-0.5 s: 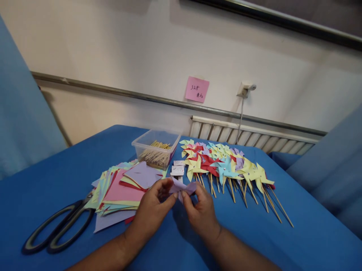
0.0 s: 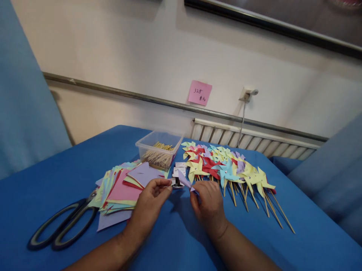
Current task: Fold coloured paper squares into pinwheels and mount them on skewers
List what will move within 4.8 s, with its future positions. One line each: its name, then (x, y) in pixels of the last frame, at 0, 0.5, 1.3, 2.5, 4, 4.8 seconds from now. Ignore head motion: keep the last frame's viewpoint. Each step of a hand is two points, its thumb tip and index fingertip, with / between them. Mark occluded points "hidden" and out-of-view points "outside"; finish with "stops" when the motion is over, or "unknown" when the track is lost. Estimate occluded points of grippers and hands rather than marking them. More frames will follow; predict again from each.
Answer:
purple paper pinwheel: (184, 181) (181, 184) (177, 189) (192, 216) (193, 184) (195, 186)
wooden skewer: hidden hidden hidden hidden (186, 238) (207, 223)
left hand: (176, 188)/(174, 184) (179, 192)/(185, 185) (178, 191)/(179, 188) (185, 222)/(183, 220) (194, 185)/(191, 185) (198, 187)/(194, 188)
right hand: (193, 192)/(190, 191) (189, 197)/(181, 190) (189, 204)/(180, 195) unknown

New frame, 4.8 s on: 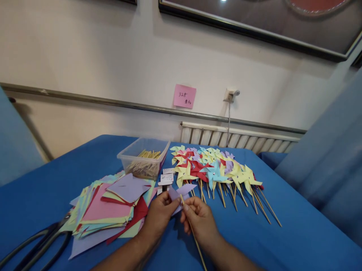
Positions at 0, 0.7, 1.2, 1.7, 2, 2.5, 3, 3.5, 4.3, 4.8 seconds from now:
wooden skewer: (193, 233) (196, 236) (195, 237) (195, 240) stops
left hand: (184, 196)/(181, 197) (183, 199)/(182, 200) (182, 198)/(181, 202) (183, 200)/(180, 204) (182, 199)/(179, 204) (182, 200)/(179, 205) (183, 200)/(180, 205) (183, 199)/(179, 206) (183, 200)/(178, 207) (183, 201)/(180, 200)
right hand: (183, 202)/(183, 207) (186, 202)/(186, 211) (186, 203)/(186, 211) (183, 207)/(186, 213) (182, 207)/(186, 213) (182, 208)/(186, 214) stops

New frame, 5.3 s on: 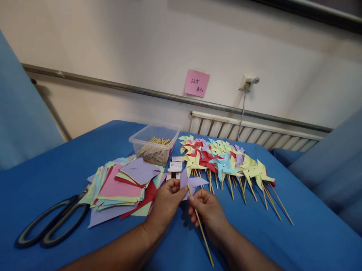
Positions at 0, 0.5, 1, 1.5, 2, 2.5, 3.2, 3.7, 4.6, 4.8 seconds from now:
purple paper pinwheel: (189, 184) (189, 182) (190, 182) (190, 180) (195, 189) (194, 190) (190, 182) (190, 181) (186, 183) (183, 181)
wooden skewer: (201, 226) (201, 223) (202, 223) (201, 219) (206, 229) (204, 231) (199, 221) (199, 220) (197, 223) (196, 221)
left hand: (190, 187)/(187, 186) (188, 186)/(186, 184) (188, 187)/(185, 182) (178, 179)/(185, 181) (189, 184)/(188, 176) (190, 185)/(188, 179) (190, 184)/(188, 186) (184, 179)/(188, 184) (187, 180)/(184, 181) (185, 178)/(181, 179)
right hand: (189, 194)/(193, 202) (190, 193)/(194, 203) (192, 192)/(195, 202) (196, 190)/(196, 201) (198, 194)/(199, 202) (193, 199)/(199, 213) (193, 192)/(196, 202) (192, 192)/(195, 201) (187, 196)/(191, 202) (185, 199)/(191, 203)

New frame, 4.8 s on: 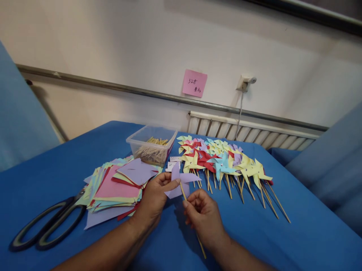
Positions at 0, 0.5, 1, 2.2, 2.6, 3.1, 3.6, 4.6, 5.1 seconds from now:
purple paper pinwheel: (180, 181) (184, 176) (189, 184) (183, 186) (178, 179) (178, 178) (178, 178) (264, 166) (258, 167)
wooden skewer: (193, 221) (195, 212) (195, 222) (196, 229) (191, 217) (187, 216) (188, 216) (266, 195) (262, 196)
left hand: (182, 178)/(179, 179) (179, 184)/(181, 177) (185, 181)/(179, 175) (185, 181)/(184, 182) (182, 176)/(180, 178) (181, 178)/(179, 173) (182, 177)/(179, 172) (187, 182)/(185, 181) (190, 186)/(187, 184)
right hand: (182, 199)/(189, 203) (188, 194)/(190, 202) (190, 196)/(189, 204) (189, 200)/(189, 209) (183, 199)/(187, 202) (176, 206)/(185, 205) (177, 203)/(185, 205) (262, 180)/(263, 186) (262, 182)/(261, 187)

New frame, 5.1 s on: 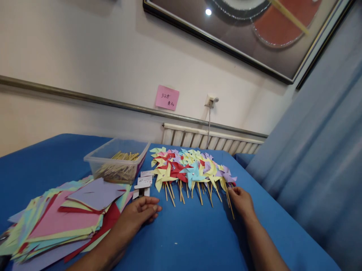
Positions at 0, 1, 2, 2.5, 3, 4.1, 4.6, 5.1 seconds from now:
purple paper pinwheel: (225, 175) (227, 178) (225, 177) (143, 204) (149, 193) (160, 210) stops
wooden skewer: (230, 201) (231, 202) (221, 193) (131, 220) (141, 215) hidden hidden hidden
left hand: (161, 204)/(159, 203) (162, 206)/(160, 204) (163, 208)/(161, 205) (142, 196)/(151, 199) (144, 199)/(142, 199) (155, 207)/(152, 208) (156, 211)/(153, 205) (153, 202)/(158, 209)
right hand: (228, 189)/(229, 193) (228, 190)/(227, 193) (222, 189)/(218, 187) (145, 229)/(139, 241) (147, 227)/(141, 234) (172, 200)/(160, 201) (161, 207)/(162, 201) (165, 214)/(157, 208)

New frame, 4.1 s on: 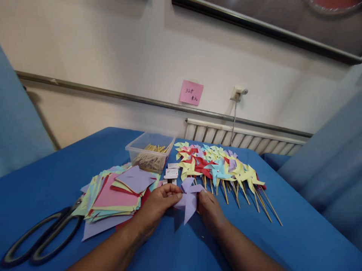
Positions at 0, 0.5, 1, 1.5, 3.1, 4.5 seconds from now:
purple paper pinwheel: (188, 197) (189, 197) (188, 199) (183, 198) (188, 205) (189, 200)
right hand: (200, 190)/(187, 189) (188, 195)/(189, 190) (193, 202)/(186, 195) (194, 202)/(190, 187) (208, 183)/(188, 195) (191, 199)/(189, 195)

